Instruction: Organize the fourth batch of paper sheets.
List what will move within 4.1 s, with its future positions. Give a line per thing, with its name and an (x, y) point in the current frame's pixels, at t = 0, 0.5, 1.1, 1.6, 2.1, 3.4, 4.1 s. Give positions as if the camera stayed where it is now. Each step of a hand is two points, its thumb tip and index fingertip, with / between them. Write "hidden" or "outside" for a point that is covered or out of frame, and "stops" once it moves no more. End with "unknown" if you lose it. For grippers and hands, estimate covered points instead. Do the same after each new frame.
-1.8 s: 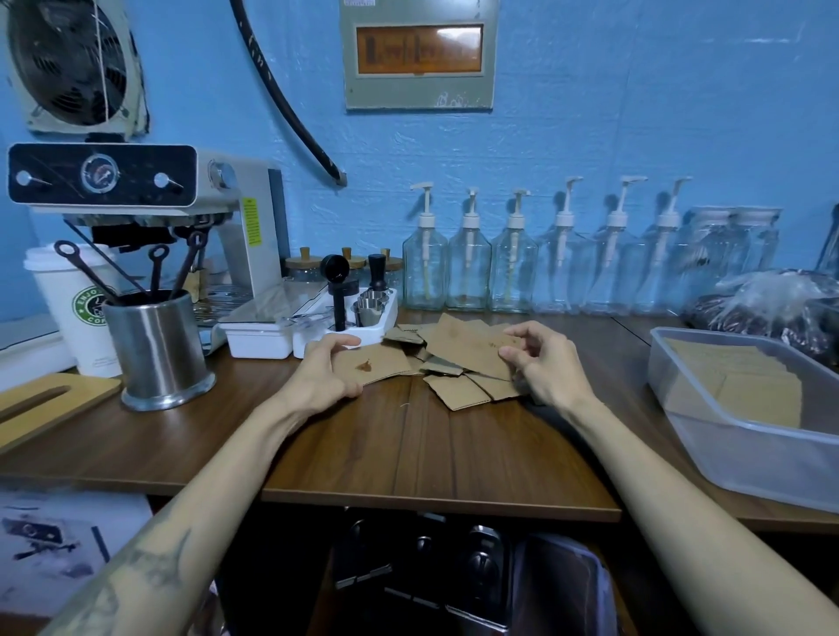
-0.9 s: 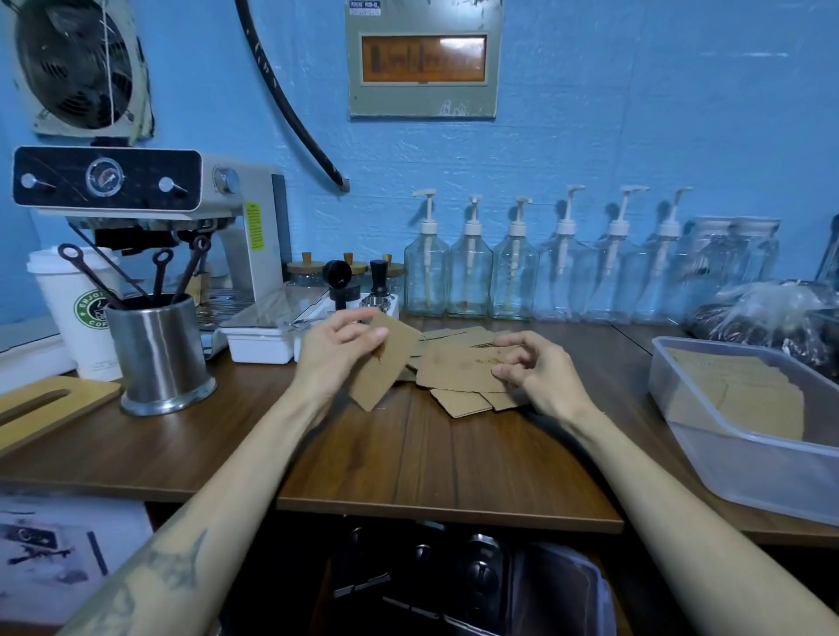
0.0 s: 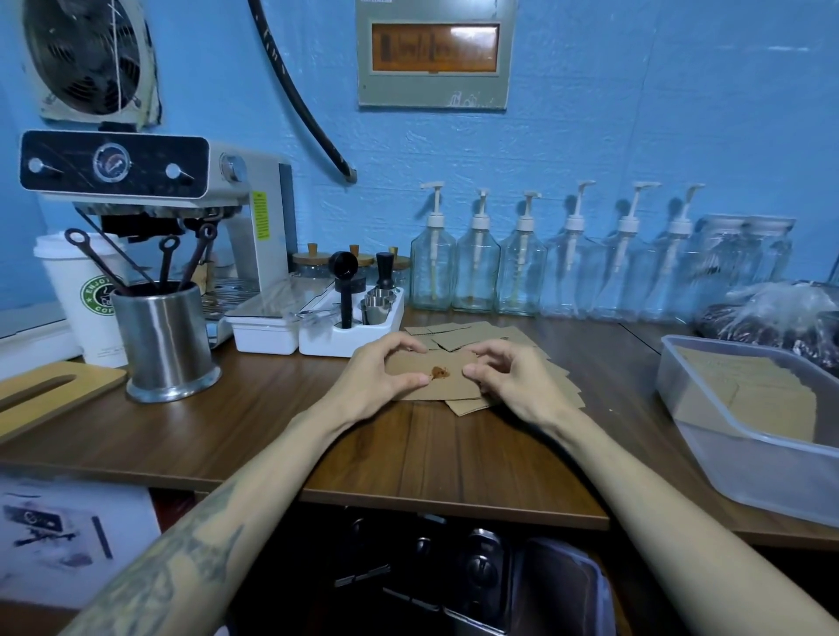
stack of brown paper sleeves: (433, 375) (432, 372) (400, 350) (396, 347) (392, 345) (411, 360) (399, 351)
brown paper sleeve: hidden hidden (456, 337) (464, 344) (468, 351) (414, 360) hidden
left hand: (429, 378)/(424, 350) (418, 376)/(415, 351) (383, 353)/(378, 335) (376, 348)/(373, 330) (374, 347)/(368, 328) (387, 356)/(392, 341) (373, 344)/(378, 329)
right hand: (464, 366)/(461, 351) (475, 363)/(471, 351) (467, 337)/(464, 321) (479, 358)/(478, 347) (495, 347)/(486, 347) (440, 358)/(434, 338) (475, 351)/(479, 344)

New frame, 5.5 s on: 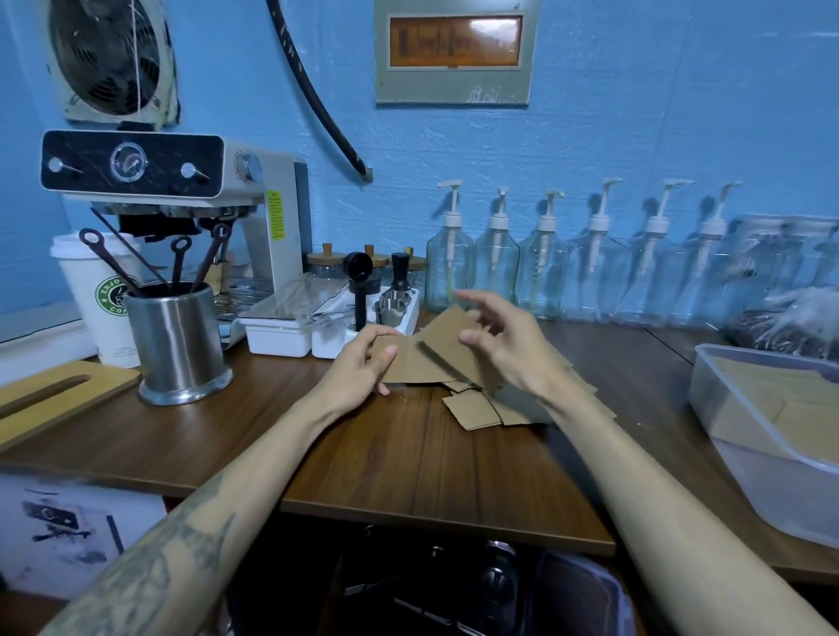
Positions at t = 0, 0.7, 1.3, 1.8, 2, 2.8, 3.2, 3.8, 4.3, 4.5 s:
brown paper sleeve: (458, 348) (421, 366) (422, 365) hidden hidden hidden hidden hidden hidden hidden
brown paper sleeve: hidden hidden hidden (477, 372) (477, 372) (463, 379) (480, 375) (456, 340) (425, 364) (424, 365)
left hand: (392, 344)/(399, 337) (411, 369)/(407, 343) (408, 365)/(414, 338) (394, 354)/(398, 330) (391, 352)/(395, 330) (378, 348)/(381, 327) (384, 349)/(385, 327) (392, 346)/(399, 320) (411, 363)/(406, 330) (409, 360)/(410, 337)
right hand: (461, 333)/(453, 295) (443, 363)/(443, 325) (449, 366)/(446, 332) (513, 335)/(501, 332) (493, 351)/(493, 346) (477, 383)/(473, 360) (482, 362)/(477, 350) (478, 339)/(477, 305) (454, 351)/(479, 377) (455, 362)/(452, 314)

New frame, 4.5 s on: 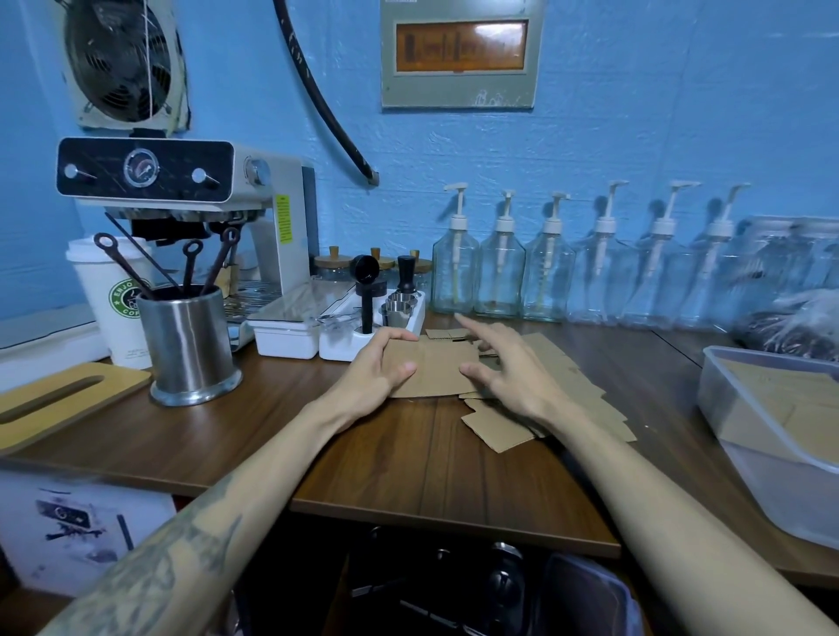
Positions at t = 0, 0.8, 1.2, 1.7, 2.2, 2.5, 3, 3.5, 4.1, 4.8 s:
stack of brown paper sleeves: (429, 367) (413, 347) (416, 360) (415, 356) (418, 357) (413, 358) (425, 369) (427, 374) (428, 371) (463, 387)
brown paper sleeve: hidden (485, 380) (482, 380) (491, 359) (495, 350) (443, 370) (427, 371) (427, 374) hidden hidden
left hand: (416, 362)/(417, 339) (391, 347)/(390, 327) (393, 357)/(393, 337) (395, 353)/(394, 334) (397, 354)/(396, 336) (397, 351)/(399, 335) (416, 372)/(413, 342) (416, 377)/(418, 347) (409, 373)/(414, 348) (443, 386)/(450, 357)
right hand: (461, 364)/(458, 316) (495, 359)/(495, 358) (478, 384)/(492, 360) (504, 356)/(506, 339) (499, 337)/(490, 292) (473, 371)/(451, 348) (447, 371)/(442, 328) (453, 369)/(446, 332) (459, 369)/(456, 337) (550, 395)/(575, 394)

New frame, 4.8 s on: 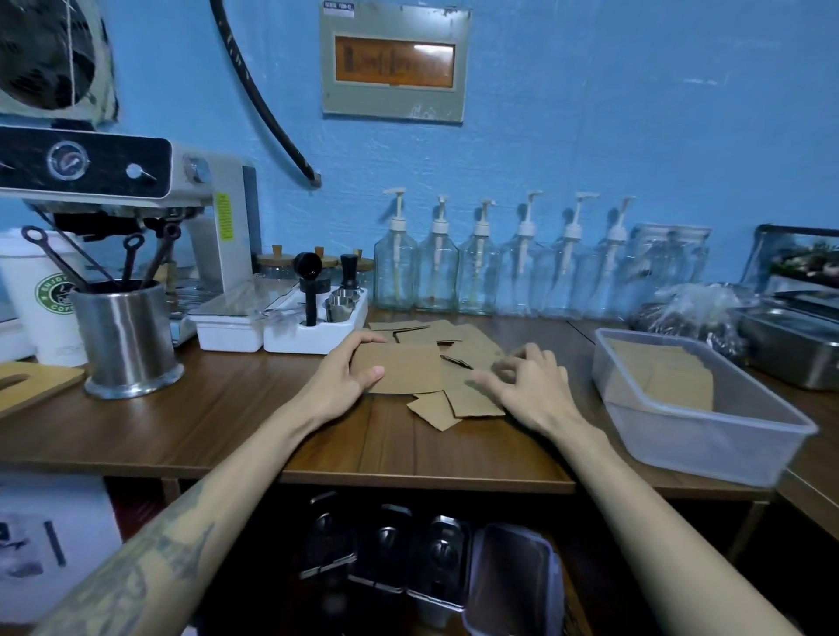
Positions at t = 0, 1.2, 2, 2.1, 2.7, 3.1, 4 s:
stack of brown paper sleeves: (399, 368) (375, 373) stops
brown paper sleeve: (435, 409) (439, 351) (382, 374) (377, 374) hidden hidden hidden
brown paper sleeve: hidden hidden hidden hidden (479, 356) (481, 360) (427, 346)
left hand: (381, 368)/(386, 343) (361, 375)/(364, 350) (363, 378)/(369, 347) (362, 377)/(369, 346) (356, 373)/(360, 345) stops
right hand: (471, 371)/(495, 371) (454, 363)/(463, 308) (414, 376)/(412, 328) (413, 375)/(406, 331) (490, 369)/(512, 373) (489, 378)/(506, 366) (442, 334)/(444, 300)

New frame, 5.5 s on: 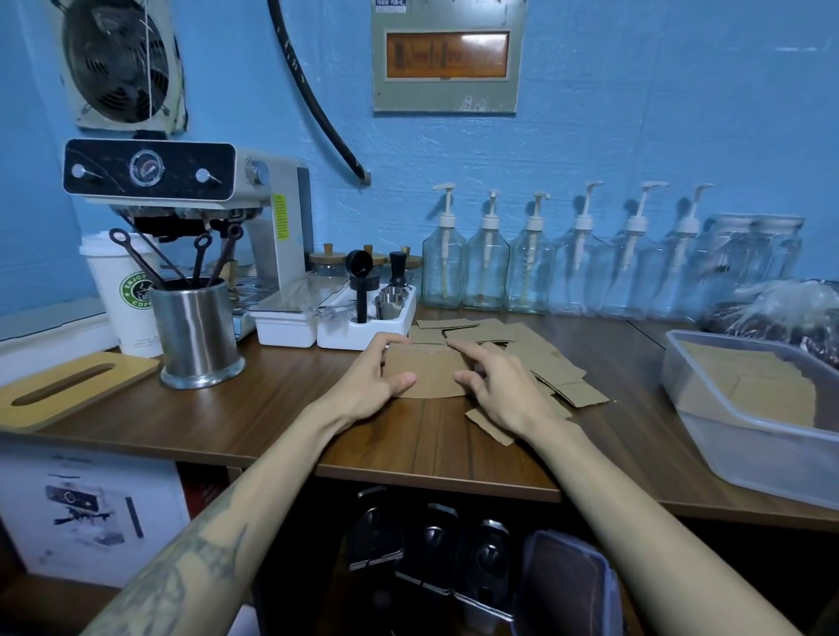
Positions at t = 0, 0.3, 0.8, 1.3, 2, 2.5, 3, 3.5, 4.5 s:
brown paper sleeve: (492, 424) (492, 424) (492, 424) (499, 424) (446, 349) (440, 361) (422, 368) hidden hidden
right hand: (457, 370)/(448, 337) (458, 370)/(450, 334) (485, 370)/(481, 343) (499, 429)/(495, 401) (461, 333)/(463, 326) (470, 362)/(487, 359) (441, 377)/(473, 371) (446, 382)/(449, 343) (426, 369)/(426, 337)

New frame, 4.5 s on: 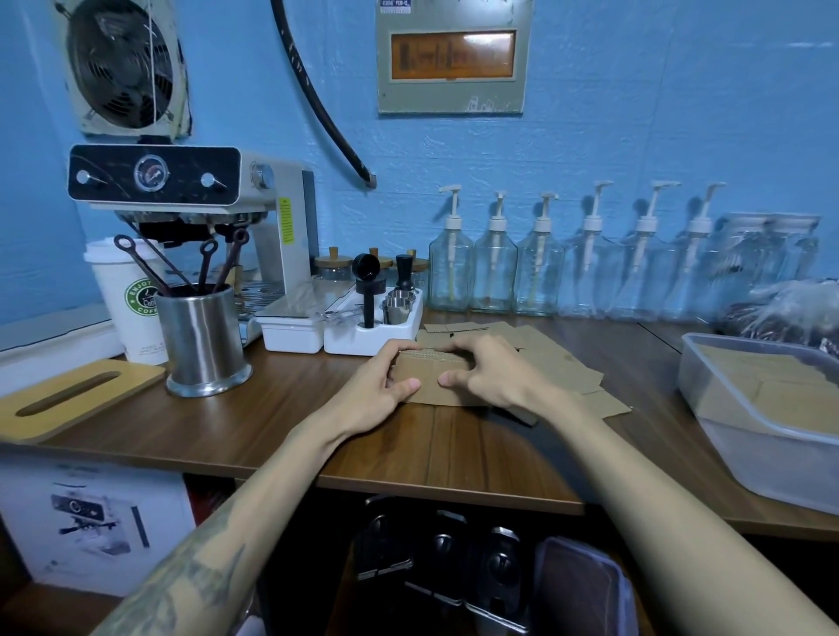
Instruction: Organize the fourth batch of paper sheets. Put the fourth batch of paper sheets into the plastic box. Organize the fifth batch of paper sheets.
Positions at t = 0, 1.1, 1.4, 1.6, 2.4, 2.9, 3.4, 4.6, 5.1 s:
stack of brown paper sleeves: (434, 378) outside (831, 391) (817, 412) outside (831, 430) stops
brown paper sleeve: hidden hidden hidden hidden hidden hidden (553, 362) (510, 345) (482, 374)
left hand: (418, 379)/(422, 348) (702, 381)/(678, 369) (736, 377)/(707, 367) (729, 375)/(711, 355) (724, 374)/(711, 358) (582, 356)/(576, 338) (491, 382)/(493, 372) (482, 355)/(480, 345) (454, 368)/(458, 353)
right hand: (437, 376)/(436, 343) (822, 361)/(832, 341) (822, 404)/(821, 373) (813, 428)/(800, 393) (781, 410)/(774, 382) (632, 356)/(629, 345) (561, 399)/(563, 383) (529, 350)/(532, 326) (555, 347)/(539, 361)

